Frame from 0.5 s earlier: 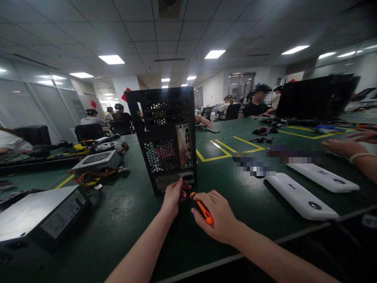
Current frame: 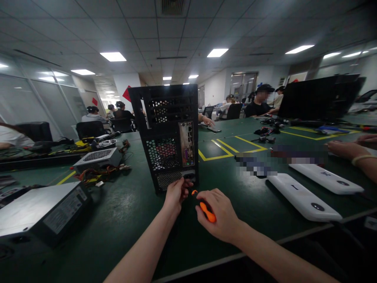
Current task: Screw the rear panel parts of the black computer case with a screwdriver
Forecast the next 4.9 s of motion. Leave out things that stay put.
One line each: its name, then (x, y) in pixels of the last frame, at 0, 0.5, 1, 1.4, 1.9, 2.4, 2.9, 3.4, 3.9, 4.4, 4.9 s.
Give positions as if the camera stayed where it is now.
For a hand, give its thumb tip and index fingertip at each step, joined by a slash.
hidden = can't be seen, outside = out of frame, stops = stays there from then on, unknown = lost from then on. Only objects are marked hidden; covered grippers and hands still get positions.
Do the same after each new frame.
right hand: (200, 208)/(196, 200) (200, 210)/(196, 204) (199, 210)/(194, 204) (196, 210)/(193, 205) (199, 211)/(195, 209) (197, 209)/(195, 205) (196, 215)/(192, 205) (197, 212)/(195, 206) (197, 212)/(193, 206) stops

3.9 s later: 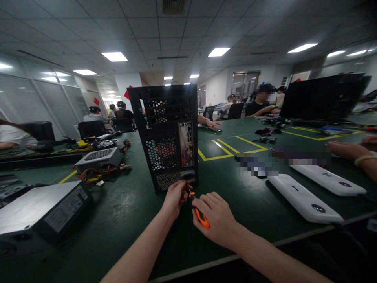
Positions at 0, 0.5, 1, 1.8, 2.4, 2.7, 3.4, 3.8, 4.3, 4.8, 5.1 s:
orange and black screwdriver: (197, 208) (196, 209) (197, 208) (198, 209) (199, 207) (199, 207) (199, 204) (199, 205) (210, 202) (211, 199) (211, 198)
right hand: (196, 212)/(192, 207) (196, 215)/(191, 210) (196, 216)/(192, 208) (197, 215)/(193, 209) (195, 210)/(193, 203) (197, 212)/(193, 207) (196, 210)/(192, 201) (197, 211)/(193, 206) (206, 203)/(204, 202) (209, 200)/(206, 199) (208, 199)/(205, 197)

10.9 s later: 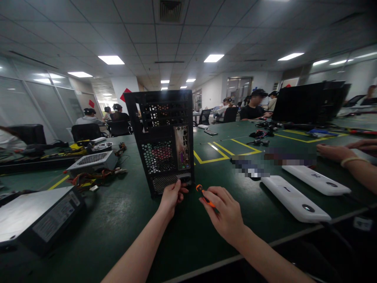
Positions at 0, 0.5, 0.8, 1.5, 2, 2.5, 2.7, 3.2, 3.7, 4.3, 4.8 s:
right hand: (205, 202)/(202, 195) (206, 204)/(201, 198) (205, 206)/(198, 202) (205, 207)/(197, 207) (205, 209)/(198, 206) (209, 206)/(202, 193) (201, 208)/(200, 197) (204, 203)/(203, 195) (202, 210)/(199, 198) (207, 209)/(203, 195) (206, 211)/(202, 198)

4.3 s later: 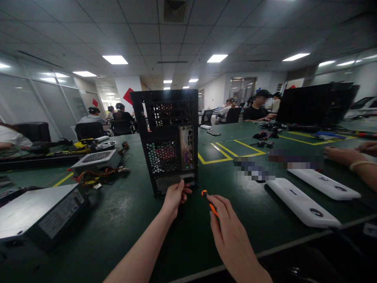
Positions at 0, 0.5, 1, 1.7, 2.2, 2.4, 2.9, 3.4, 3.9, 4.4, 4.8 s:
right hand: (213, 211)/(208, 195) (211, 212)/(207, 199) (213, 210)/(209, 197) (214, 209)/(208, 200) (215, 209)/(211, 197) (215, 210)/(209, 199) (214, 207)/(213, 197) (215, 207)/(211, 199) (212, 209)/(212, 201) (212, 209)/(210, 199) (212, 215)/(203, 203)

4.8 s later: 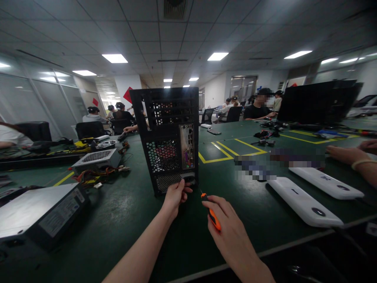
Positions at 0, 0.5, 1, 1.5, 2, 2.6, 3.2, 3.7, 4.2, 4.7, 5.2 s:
orange and black screwdriver: (209, 208) (212, 199) (210, 200) (211, 198) (214, 204) (201, 204) (202, 203) (202, 203) (201, 203) (193, 203) (195, 204)
right hand: (212, 215)/(204, 202) (211, 204)/(210, 195) (212, 206)/(209, 195) (211, 207)/(209, 195) (216, 214)/(210, 204) (204, 213)/(197, 204) (205, 214)/(197, 204) (206, 213)/(198, 204) (205, 213)/(198, 204) (196, 216)/(189, 205) (199, 215)/(191, 206)

